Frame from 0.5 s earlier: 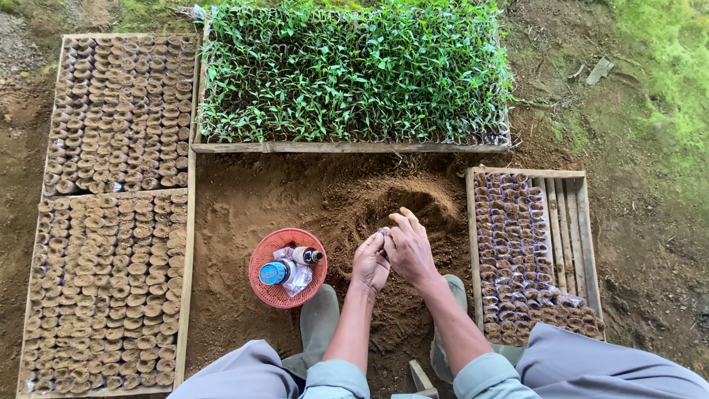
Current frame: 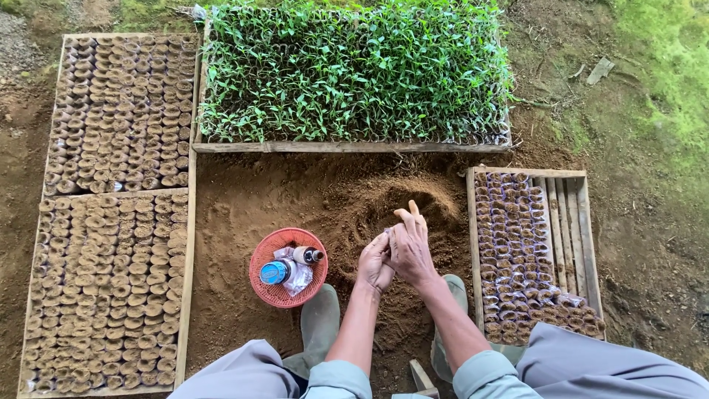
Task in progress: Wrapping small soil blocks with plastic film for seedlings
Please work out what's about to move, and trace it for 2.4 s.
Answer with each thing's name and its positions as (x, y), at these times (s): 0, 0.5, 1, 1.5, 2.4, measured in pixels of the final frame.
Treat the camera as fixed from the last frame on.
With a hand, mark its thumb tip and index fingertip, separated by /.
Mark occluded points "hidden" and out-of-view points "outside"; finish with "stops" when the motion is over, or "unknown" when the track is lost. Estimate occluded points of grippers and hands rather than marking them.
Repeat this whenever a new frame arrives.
small soil block in plastic film: (387, 233) (384, 235) (387, 239) (387, 239) (367, 236)
left hand: (386, 232)/(390, 229) (376, 230)/(383, 223) (378, 232)/(389, 222) (380, 234)/(385, 223) (353, 232)/(364, 224)
right hand: (390, 234)/(394, 235) (392, 236)/(396, 240) (395, 236)/(394, 234) (394, 239)/(398, 236) (363, 271)/(365, 273)

